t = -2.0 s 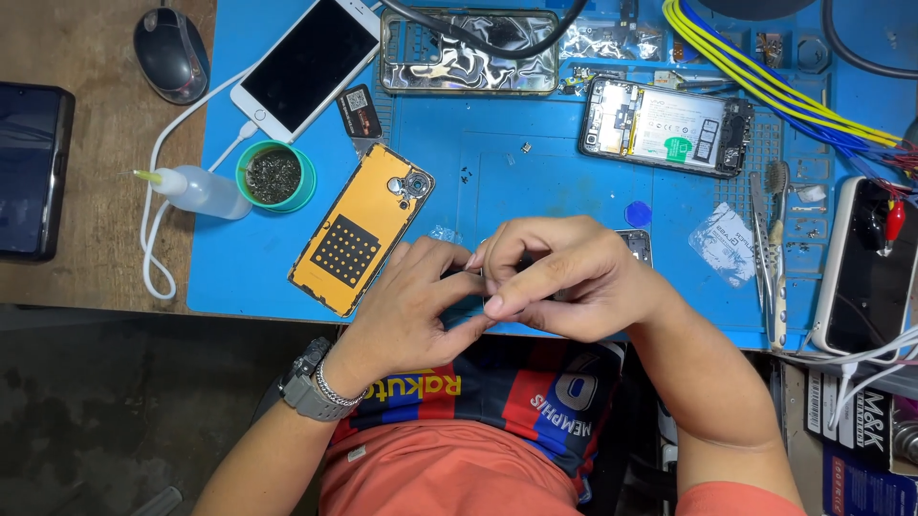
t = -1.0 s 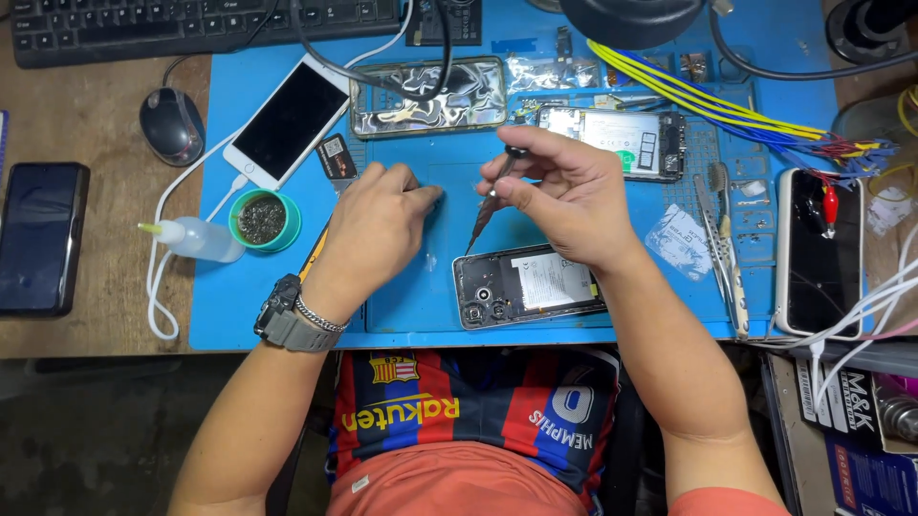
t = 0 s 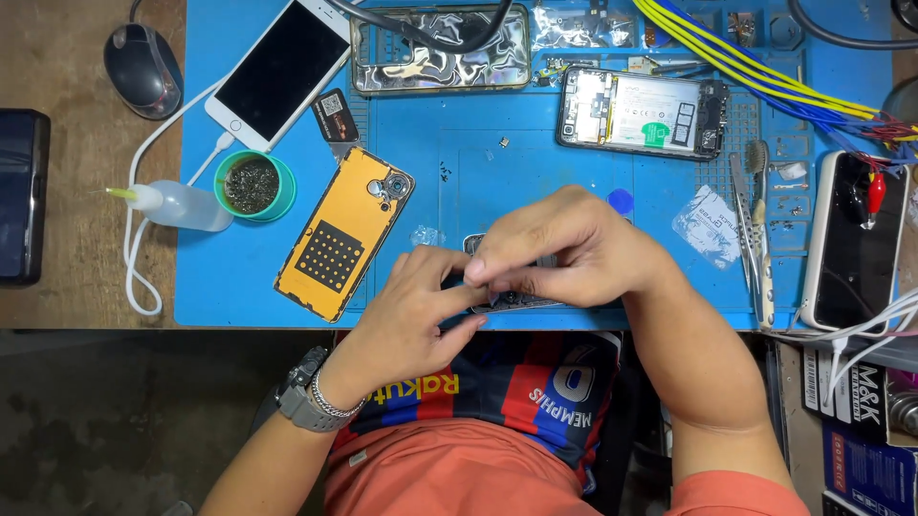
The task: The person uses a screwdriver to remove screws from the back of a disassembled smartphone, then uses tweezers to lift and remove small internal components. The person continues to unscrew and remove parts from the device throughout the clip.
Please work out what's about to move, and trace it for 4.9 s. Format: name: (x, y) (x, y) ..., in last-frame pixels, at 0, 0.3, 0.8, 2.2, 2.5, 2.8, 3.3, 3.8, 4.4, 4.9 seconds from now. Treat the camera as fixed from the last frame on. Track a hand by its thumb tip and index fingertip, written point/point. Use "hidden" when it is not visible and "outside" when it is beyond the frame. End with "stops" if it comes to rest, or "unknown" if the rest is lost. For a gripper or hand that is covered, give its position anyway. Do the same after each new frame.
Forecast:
left hand: (482, 318)/(492, 300) (489, 320)/(479, 312) (492, 315)/(481, 304) (436, 188)/(445, 182) (437, 180)/(448, 177) (440, 174)/(451, 174) (502, 317)/(490, 300) (511, 316)/(485, 312) (512, 314)/(501, 305) (515, 317)/(504, 295)
right hand: (491, 285)/(473, 276) (491, 327)/(483, 333) (485, 324)/(468, 318) (507, 266)/(481, 247) (510, 276)/(484, 259) (512, 279)/(488, 266) (526, 319)/(510, 333) (524, 310)/(507, 325) (516, 311)/(491, 312) (510, 301)/(483, 297)

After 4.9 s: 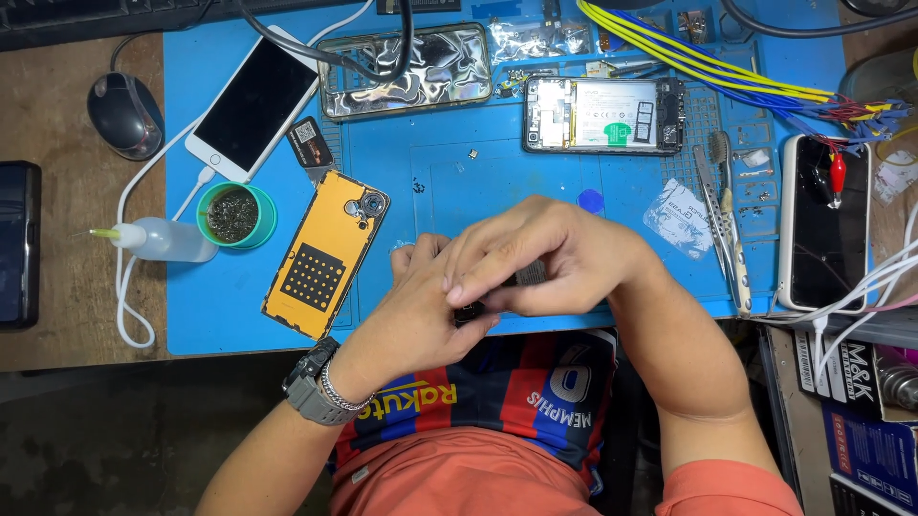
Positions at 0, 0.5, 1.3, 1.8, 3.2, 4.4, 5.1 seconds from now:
precision screwdriver: (522, 275) (545, 238) (517, 145) (517, 142) (711, 211) (716, 234) (600, 235)
opened black smartphone with white battery: (525, 275) (536, 271) (536, 270) (535, 270) (547, 255) (542, 226) (534, 267)
left hand: (492, 322)/(480, 300) (489, 306)/(486, 309) (484, 311)/(492, 311) (479, 300)/(489, 295) (475, 355)/(484, 355) (516, 200)/(536, 120) (487, 320)/(461, 237)
right hand: (472, 305)/(441, 303) (554, 219)/(554, 155) (523, 116)/(529, 56) (527, 113)/(536, 53) (751, 198)/(828, 167) (756, 229)/(810, 206) (634, 226)/(691, 194)

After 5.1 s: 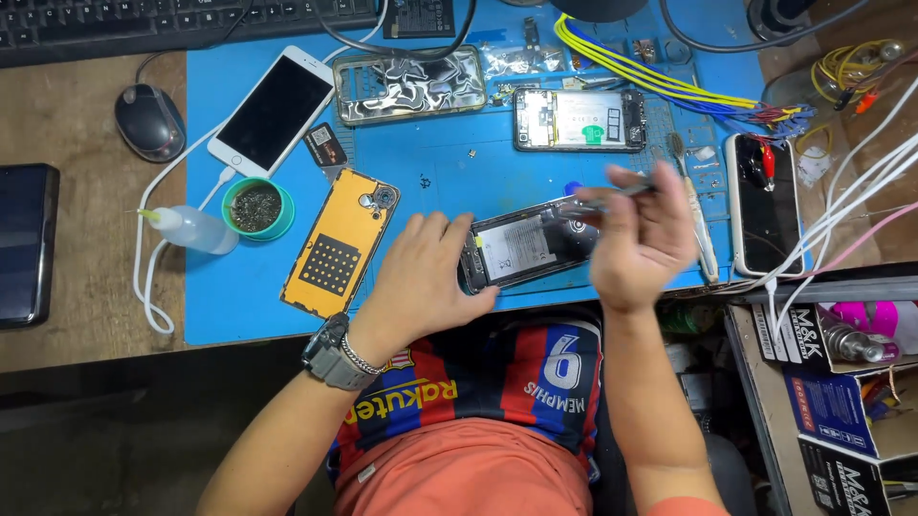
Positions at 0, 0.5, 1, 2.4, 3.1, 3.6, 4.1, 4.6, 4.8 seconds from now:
precision screwdriver: (591, 205) (489, 190) (486, 196) (489, 193) (499, 187) (508, 167) (518, 148) stops
left hand: (495, 292)/(468, 220) (481, 294)/(456, 231) (483, 294)/(457, 226) (450, 259)/(452, 240) (476, 238)/(475, 222) (477, 236)/(475, 221) (410, 193)/(415, 190) (421, 182)/(429, 175) (462, 210)/(467, 198)
right hand: (618, 196)/(663, 163) (496, 180)/(507, 141) (496, 187)/(497, 154) (491, 201)/(490, 169) (504, 177)/(496, 163) (514, 156)/(525, 103) (531, 130)/(552, 80) (531, 129)/(554, 78) (537, 128)/(561, 78)

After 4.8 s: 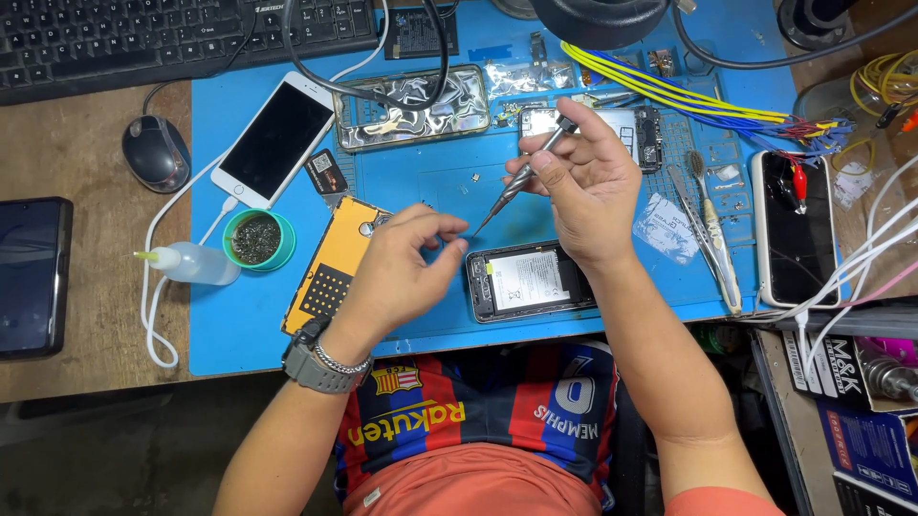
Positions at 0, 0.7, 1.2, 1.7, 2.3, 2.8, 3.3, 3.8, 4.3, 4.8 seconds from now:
precision screwdriver: (521, 178) (532, 179) (497, 206) (479, 242) (473, 233) (477, 238) (477, 241) (480, 238) (486, 237) (502, 209)
left hand: (461, 243)/(466, 230) (452, 262)/(434, 280) (480, 400)/(472, 405) (337, 397)/(340, 409) (439, 350)/(436, 334) (464, 280)/(462, 255) (465, 278)/(462, 254) (469, 279)/(464, 249) (472, 278)/(469, 250) (447, 262)/(448, 262)
right hand: (538, 157)/(563, 104) (558, 148)/(578, 98) (507, 191)/(518, 144) (483, 242)/(471, 221) (481, 235)/(473, 196) (479, 235)/(478, 207) (481, 239)/(482, 211) (488, 232)/(487, 207) (494, 225)/(491, 201) (504, 202)/(516, 145)

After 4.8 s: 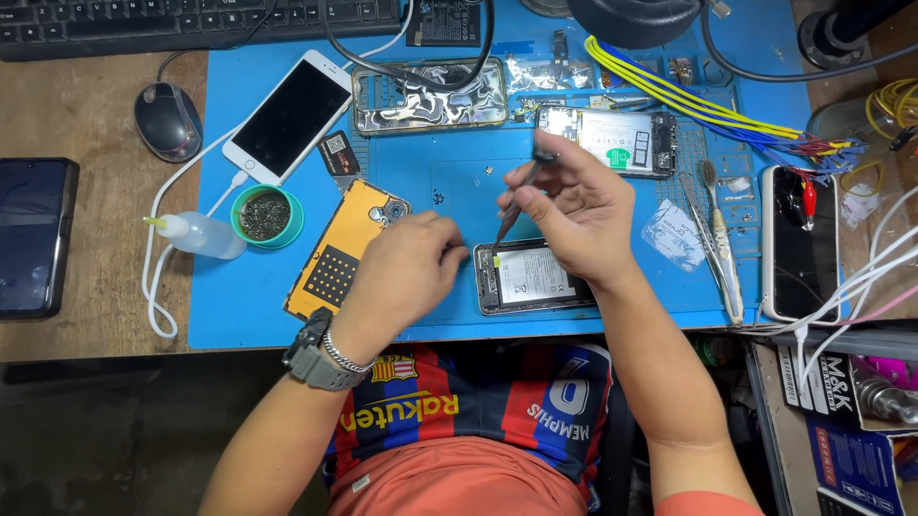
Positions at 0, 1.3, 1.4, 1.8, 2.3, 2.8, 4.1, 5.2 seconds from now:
precision screwdriver: (518, 199) (491, 239) (490, 245) (486, 257) (490, 245) (500, 233) (497, 244) (506, 224)
left hand: (457, 250)/(457, 250) (474, 292)/(480, 264) (476, 290)/(482, 265) (477, 292)/(481, 268) (451, 272)/(462, 260) (437, 198)/(441, 198) (477, 289)/(482, 267) (464, 263)/(461, 258)
right hand: (520, 192)/(538, 136) (489, 232)/(491, 190) (481, 247)/(485, 208) (489, 278)/(488, 260) (495, 253)/(493, 226) (499, 239)/(494, 205) (499, 251)/(496, 228) (499, 228)/(497, 183)

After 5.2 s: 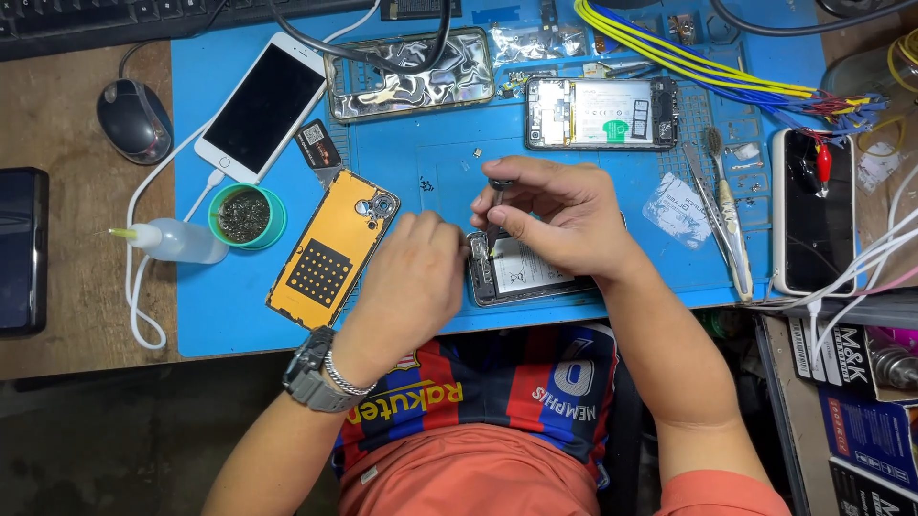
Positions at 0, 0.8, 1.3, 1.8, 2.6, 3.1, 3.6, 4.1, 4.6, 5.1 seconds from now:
precision screwdriver: (496, 212) (492, 239) (492, 234) (488, 232) (494, 233) (497, 234) (497, 228) (484, 238) (476, 254) hidden
left hand: (456, 253)/(453, 248) (414, 217)/(417, 217) (409, 233)/(421, 219) (462, 276)/(471, 254) (487, 279)/(484, 265) (491, 279)/(486, 265) (490, 271)/(486, 263) (410, 234)/(411, 230) (413, 226)/(418, 223) (393, 220)/(403, 216)
right hand: (489, 216)/(484, 168) (482, 260)/(478, 231) (480, 252)/(474, 217) (492, 238)/(478, 222) (489, 238)/(476, 213) (496, 244)/(489, 222) (491, 240)/(485, 208) (473, 234)/(467, 197) (473, 254)/(466, 228) (479, 277)/(464, 267)

